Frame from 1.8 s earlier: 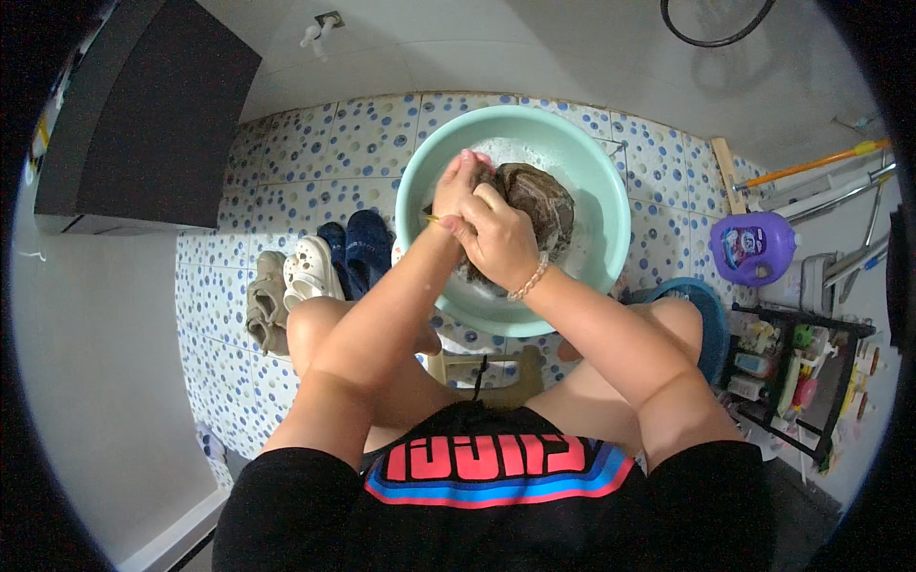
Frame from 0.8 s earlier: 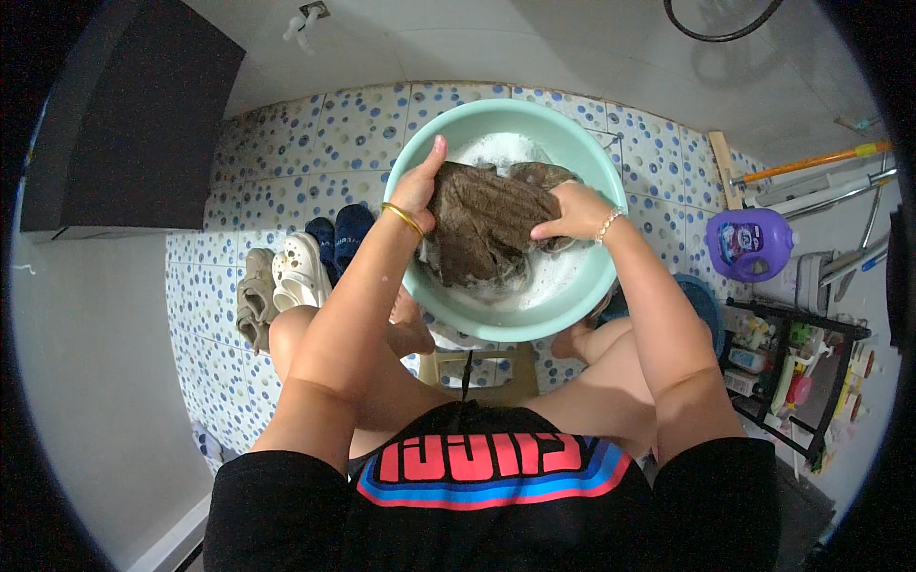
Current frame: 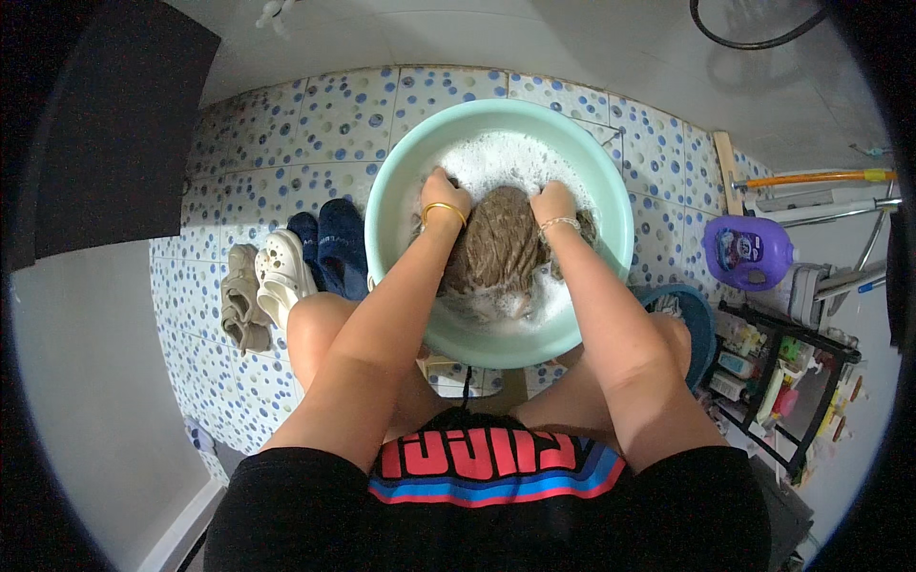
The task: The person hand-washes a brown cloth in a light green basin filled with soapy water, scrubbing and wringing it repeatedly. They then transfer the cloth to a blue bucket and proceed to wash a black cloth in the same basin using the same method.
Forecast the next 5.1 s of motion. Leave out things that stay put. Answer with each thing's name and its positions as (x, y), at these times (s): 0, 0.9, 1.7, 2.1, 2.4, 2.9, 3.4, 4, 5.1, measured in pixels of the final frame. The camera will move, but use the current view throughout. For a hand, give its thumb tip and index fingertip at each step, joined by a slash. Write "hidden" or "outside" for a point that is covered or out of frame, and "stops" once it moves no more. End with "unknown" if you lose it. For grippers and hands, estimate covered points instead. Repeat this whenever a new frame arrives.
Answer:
brown cloth: (499, 243) (516, 262) (522, 288) (517, 275) (521, 272) (505, 260) (500, 272) (509, 264) (457, 238)
left hand: (459, 187)/(447, 178) (490, 144)/(505, 155) (507, 148)/(526, 185) (506, 145)/(527, 182) (511, 143)/(532, 177) (494, 139)/(508, 175) (481, 142)/(500, 180) (486, 144)/(505, 185) (364, 134)/(365, 172)
right hand: (529, 189)/(543, 194) (487, 211)/(506, 213) (530, 192)/(531, 201) (520, 170)/(531, 194) (529, 159)/(534, 185) (491, 183)/(503, 202) (505, 162)/(510, 187) (520, 149)/(521, 179) (518, 249)/(527, 206)

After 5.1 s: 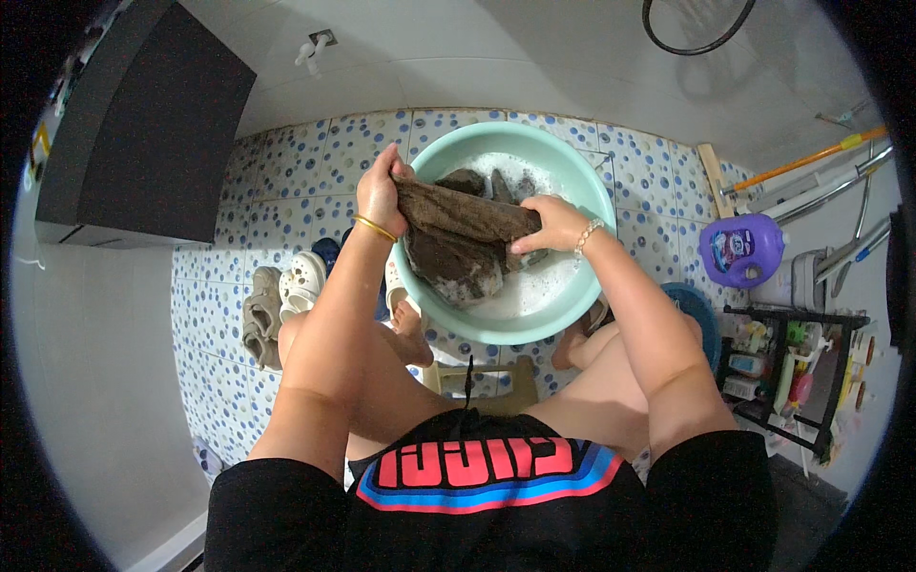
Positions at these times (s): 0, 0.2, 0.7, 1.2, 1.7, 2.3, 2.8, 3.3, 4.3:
brown cloth: (464, 232) (465, 231) (489, 221) (493, 209) (482, 213) (498, 207) (494, 207) (497, 238) (498, 248)
left hand: (389, 146)/(390, 174) (393, 143)/(396, 174) (479, 185)/(477, 179) (458, 142)/(478, 143) (458, 143)/(479, 143) (451, 144)/(464, 144) (450, 143)/(455, 140) (486, 151)/(510, 177) (492, 207)/(476, 198)
right hand: (517, 243)/(522, 210) (535, 213)/(538, 205) (563, 171)/(554, 158) (558, 167)/(555, 157) (547, 167)/(551, 192) (584, 154)/(589, 141) (543, 173)/(553, 160) (495, 153)/(509, 173) (507, 200)/(522, 192)

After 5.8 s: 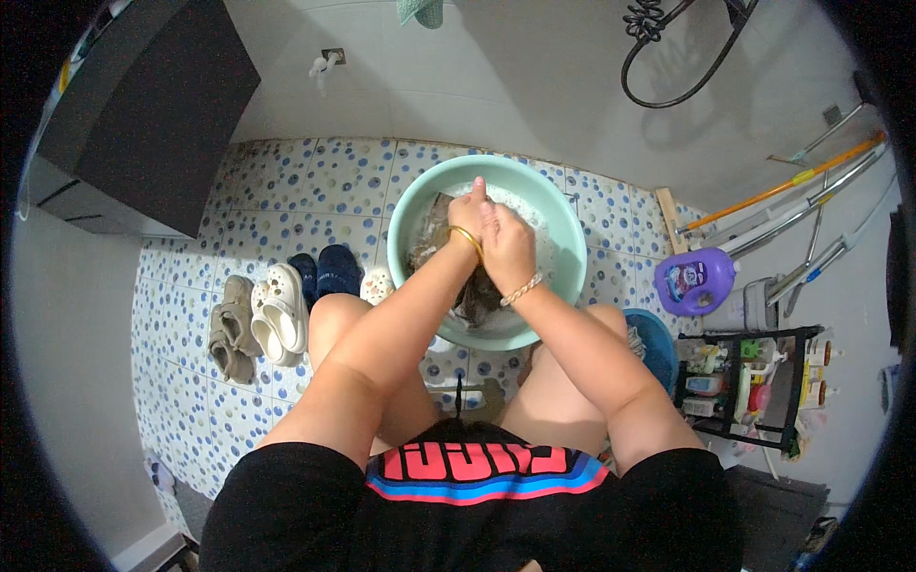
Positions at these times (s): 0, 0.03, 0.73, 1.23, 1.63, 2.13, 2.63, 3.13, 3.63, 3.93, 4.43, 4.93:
brown cloth: (469, 272) (471, 272) (490, 252) (481, 259) (494, 256) (478, 262) (489, 261) (489, 261) (491, 259) (486, 263) (487, 253) (509, 238)
left hand: (486, 180)/(499, 206) (488, 180)/(501, 206) (491, 188)/(500, 219) (485, 181)/(498, 211) (495, 186)/(507, 216) (483, 183)/(492, 214) (487, 187)/(499, 216) (489, 184)/(500, 214) (514, 194)/(516, 224) (499, 247)/(484, 231) (492, 231)/(480, 234) (483, 195)/(464, 192)
right hand: (492, 204)/(493, 216) (498, 199)/(499, 212) (509, 185)/(508, 207) (498, 195)/(502, 216) (513, 186)/(512, 207) (494, 201)/(496, 216) (500, 197)/(501, 215) (505, 189)/(503, 209) (517, 185)/(510, 210) (531, 186)/(522, 209) (508, 225)/(512, 222) (579, 192)/(563, 190)

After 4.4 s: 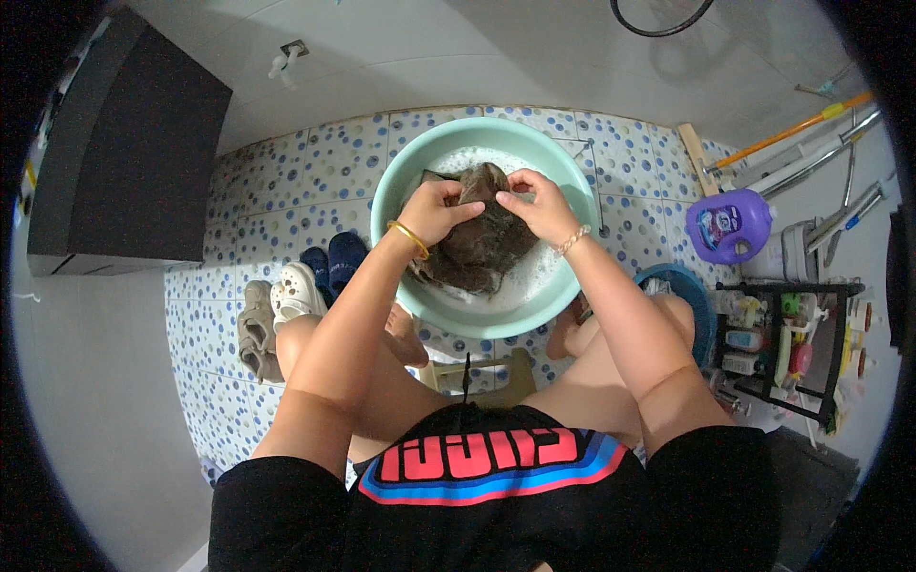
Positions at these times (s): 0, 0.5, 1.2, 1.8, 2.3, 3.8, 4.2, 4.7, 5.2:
brown cloth: (479, 232) (501, 211) (512, 202) (511, 204) (500, 235) (488, 255) (492, 230) (491, 255) (470, 237)
left hand: (480, 207)/(468, 211) (460, 169)/(439, 169) (460, 154)/(459, 157) (476, 196)/(475, 183) (477, 164)/(502, 179) (477, 212)/(469, 195) (465, 174)/(466, 185) (458, 168)/(482, 184) (457, 163)/(474, 188)
right hand: (499, 197)/(505, 191) (578, 147)/(560, 145) (561, 159)/(567, 143) (563, 148)/(552, 150) (484, 163)/(498, 181) (514, 214)/(513, 195) (511, 191)/(520, 181) (472, 174)/(481, 189) (455, 191)/(467, 205)

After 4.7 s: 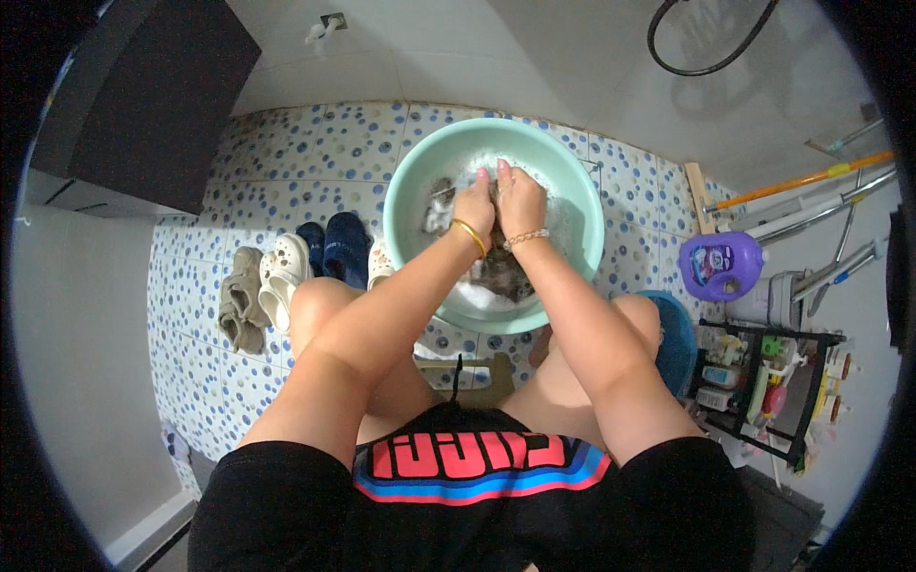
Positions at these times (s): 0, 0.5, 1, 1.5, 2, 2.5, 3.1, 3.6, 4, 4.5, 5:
brown cloth: (495, 253) (479, 232) (500, 229) (493, 222) (484, 241) (485, 225) (486, 227) (509, 223) (527, 235) (523, 252) (513, 238)
left hand: (476, 164)/(495, 184) (476, 159)/(488, 186) (504, 185)/(503, 192) (479, 155)/(481, 155) (480, 159)/(497, 181) (445, 141)/(446, 186) (439, 154)/(448, 190) (478, 214)/(467, 182) (486, 248)/(479, 222) (483, 214)/(470, 201) (485, 214)/(476, 198)
right hand: (491, 171)/(496, 187) (474, 183)/(482, 200) (517, 180)/(517, 185) (509, 179)/(523, 164) (480, 182)/(489, 196) (522, 174)/(528, 193) (520, 204)/(510, 212) (569, 201)/(554, 184) (604, 199)/(587, 178) (549, 203)/(587, 159) (543, 178)/(530, 169)

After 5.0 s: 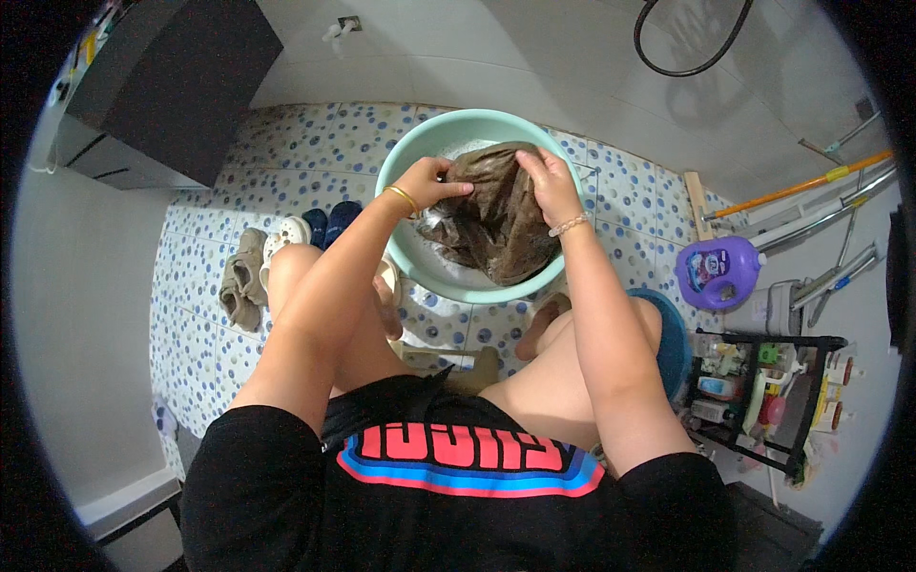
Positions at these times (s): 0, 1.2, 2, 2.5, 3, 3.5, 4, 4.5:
brown cloth: (497, 210) (481, 213) (476, 262) (478, 213) (472, 234) (504, 210) (493, 192) (486, 225)
left hand: (471, 187)/(466, 175) (482, 180)/(470, 143) (470, 200)/(466, 195) (470, 165)/(472, 161) (483, 157)/(496, 172) (504, 201)/(495, 184) (476, 107)/(467, 127) (493, 164)/(505, 170)
right hand: (523, 153)/(514, 147) (484, 203)/(505, 160) (485, 223)/(493, 205) (505, 164)/(505, 155) (480, 157)/(487, 176) (581, 142)/(564, 150) (537, 166)/(548, 157) (483, 169)/(495, 179)

